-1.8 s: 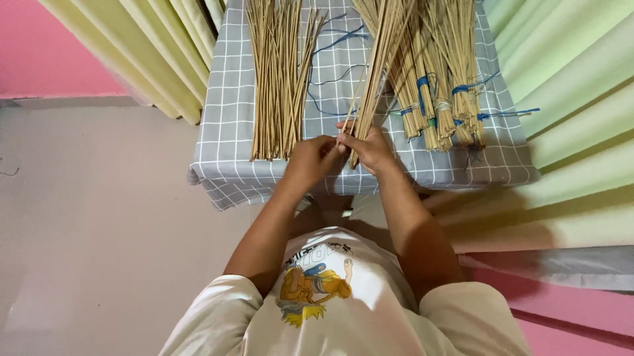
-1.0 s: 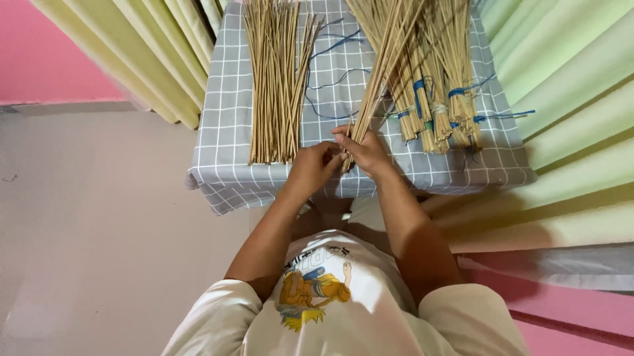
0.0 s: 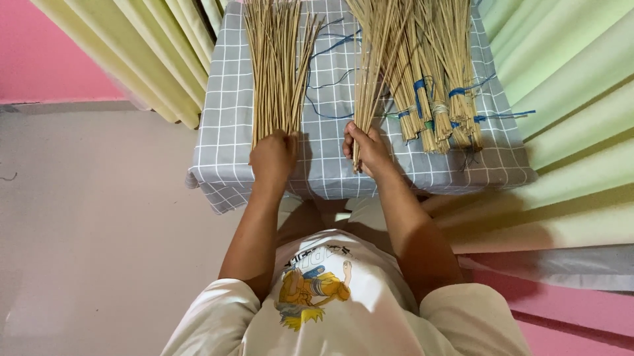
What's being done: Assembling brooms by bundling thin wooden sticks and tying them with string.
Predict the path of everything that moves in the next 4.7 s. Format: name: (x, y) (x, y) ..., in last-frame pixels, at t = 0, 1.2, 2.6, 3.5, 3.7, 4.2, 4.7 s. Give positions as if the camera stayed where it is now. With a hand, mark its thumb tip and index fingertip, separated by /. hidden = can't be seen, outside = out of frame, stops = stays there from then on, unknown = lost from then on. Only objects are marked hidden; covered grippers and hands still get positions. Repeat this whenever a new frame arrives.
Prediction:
handful of thin wooden sticks: (371, 69) (380, 69) (354, 71) (367, 73) stops
left hand: (292, 140)/(286, 142) (327, 147)/(328, 150) (287, 138)/(282, 140) (338, 153)/(345, 150) (336, 153)/(342, 152) (296, 137)/(301, 136) (283, 139)/(277, 142)

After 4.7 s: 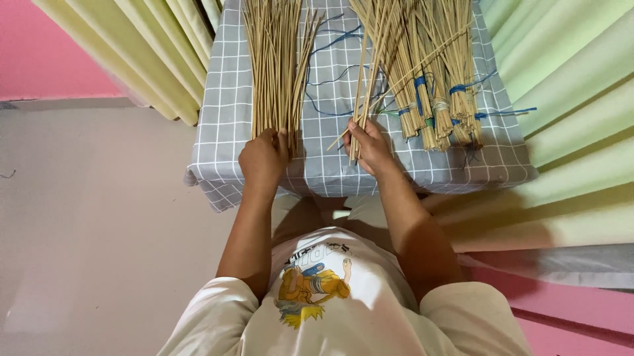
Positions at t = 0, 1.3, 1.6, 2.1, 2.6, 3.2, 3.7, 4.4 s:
handful of thin wooden sticks: (371, 67) (352, 69) (363, 66) (369, 71) (361, 68) (381, 66) (368, 69) (391, 60)
left hand: (282, 137)/(276, 140) (313, 143)/(315, 136) (338, 154)/(339, 151) (288, 136)/(289, 137) (359, 154)/(356, 144) (293, 125)/(296, 123) (324, 142)/(325, 138) (252, 136)/(252, 134)
right hand: (350, 122)/(349, 126) (348, 129)/(344, 129) (341, 132)/(336, 127) (358, 118)/(349, 118) (353, 119)/(344, 126) (372, 111)/(356, 107) (361, 114)/(345, 112) (376, 113)/(369, 106)

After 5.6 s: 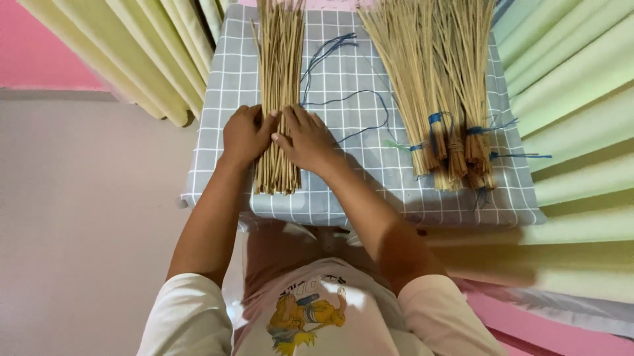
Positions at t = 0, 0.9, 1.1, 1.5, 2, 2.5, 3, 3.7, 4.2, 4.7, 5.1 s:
slim bundle of wooden sticks: (428, 77) (430, 75) (430, 72) (457, 57) (375, 57) (376, 72) (359, 80) (334, 80) (358, 81) (362, 79) (360, 84)
blue string: (435, 119) (430, 118) (434, 120) (461, 106) (382, 118) (375, 124) (371, 135) (367, 137) (372, 132) (379, 135) (380, 141)
left hand: (274, 112)/(261, 110) (263, 108)/(260, 109) (262, 108)/(259, 109) (259, 110)/(260, 112) (263, 107)/(261, 109) (373, 135)/(371, 125) (366, 139)/(367, 134) (362, 141)/(359, 139) (367, 137)/(368, 140) (357, 145)/(369, 133) (343, 129)/(359, 121)
right hand: (273, 135)/(283, 109) (424, 140)/(433, 119) (432, 138)/(436, 118) (456, 130)/(482, 101) (389, 119)/(381, 123) (373, 138)/(379, 114) (369, 151)/(371, 120) (372, 148)/(366, 126) (378, 143)/(374, 120) (388, 143)/(380, 122) (390, 149)/(375, 143)

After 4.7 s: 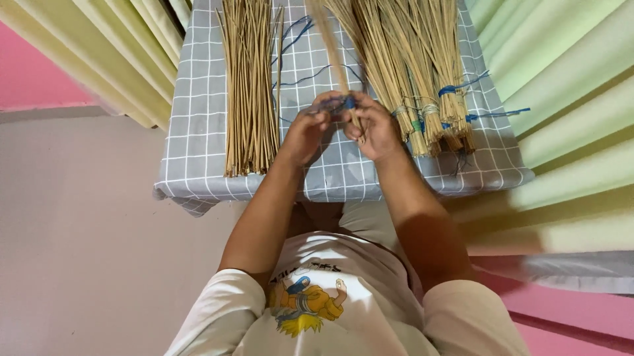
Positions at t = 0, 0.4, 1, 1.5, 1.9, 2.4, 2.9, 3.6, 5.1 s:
slim bundle of wooden sticks: (333, 54) (330, 59) (168, 83) (130, 113) (175, 92) (104, 127) (67, 156) (133, 87) (336, 66)
blue string: (348, 103) (351, 110) (284, 117) (226, 102) (301, 156) (183, 138) (582, 47) (363, 108) (371, 128)
left hand: (322, 111)/(335, 99) (307, 97)/(325, 88) (236, 93)/(254, 99) (170, 105)/(193, 106) (249, 127)/(270, 137) (131, 127)/(159, 132) (88, 147)/(114, 145) (170, 114)/(190, 125) (333, 127)/(333, 108)
right hand: (359, 111)/(349, 90) (361, 116)/(345, 111) (377, 146)/(372, 148) (577, 126)/(592, 121) (388, 122)/(374, 115) (377, 147)/(377, 159) (582, 59)/(575, 45) (333, 65)/(342, 54) (333, 122)/(333, 125)

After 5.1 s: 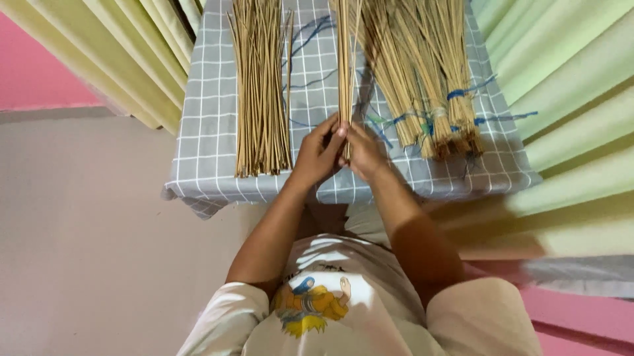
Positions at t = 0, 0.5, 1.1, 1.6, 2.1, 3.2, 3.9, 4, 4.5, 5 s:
slim bundle of wooden sticks: (345, 67) (340, 68) (335, 64) (348, 62) (359, 61) (377, 56) (373, 56) (372, 56) (370, 57) (358, 61)
left hand: (341, 127)/(341, 109) (336, 134)/(341, 112) (328, 132)/(333, 115) (322, 130)/(328, 120) (328, 130)/(331, 128) (262, 111)/(225, 109) (286, 107)/(246, 80) (290, 115)/(250, 82) (269, 104)/(255, 82) (307, 114)/(296, 93)
right hand: (341, 123)/(340, 126) (339, 125)/(334, 136) (335, 125)/(326, 122) (339, 123)/(333, 123) (352, 114)/(344, 116) (363, 110)/(352, 111) (359, 112)/(349, 112) (359, 111)/(349, 112) (358, 112)/(348, 112) (350, 113)/(341, 117)

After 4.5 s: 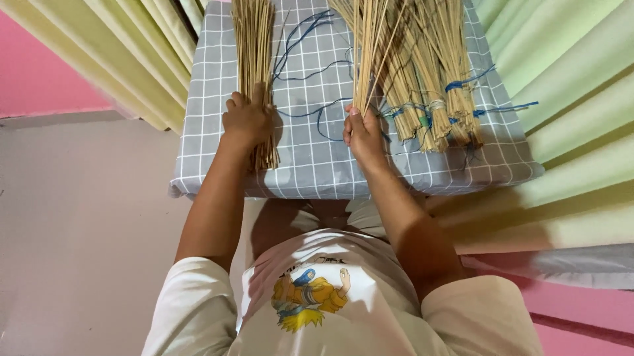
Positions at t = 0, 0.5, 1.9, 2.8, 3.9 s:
slim bundle of wooden sticks: (367, 56) (354, 60) (360, 60) (357, 60) (346, 71)
left hand: (269, 105)/(256, 84) (304, 114)/(294, 93) (231, 128)/(235, 121) (250, 131)/(236, 130) (327, 138)/(326, 127)
right hand: (356, 110)/(346, 111) (348, 112)/(340, 115) (351, 114)/(344, 114) (347, 114)/(341, 114) (332, 121)/(331, 132)

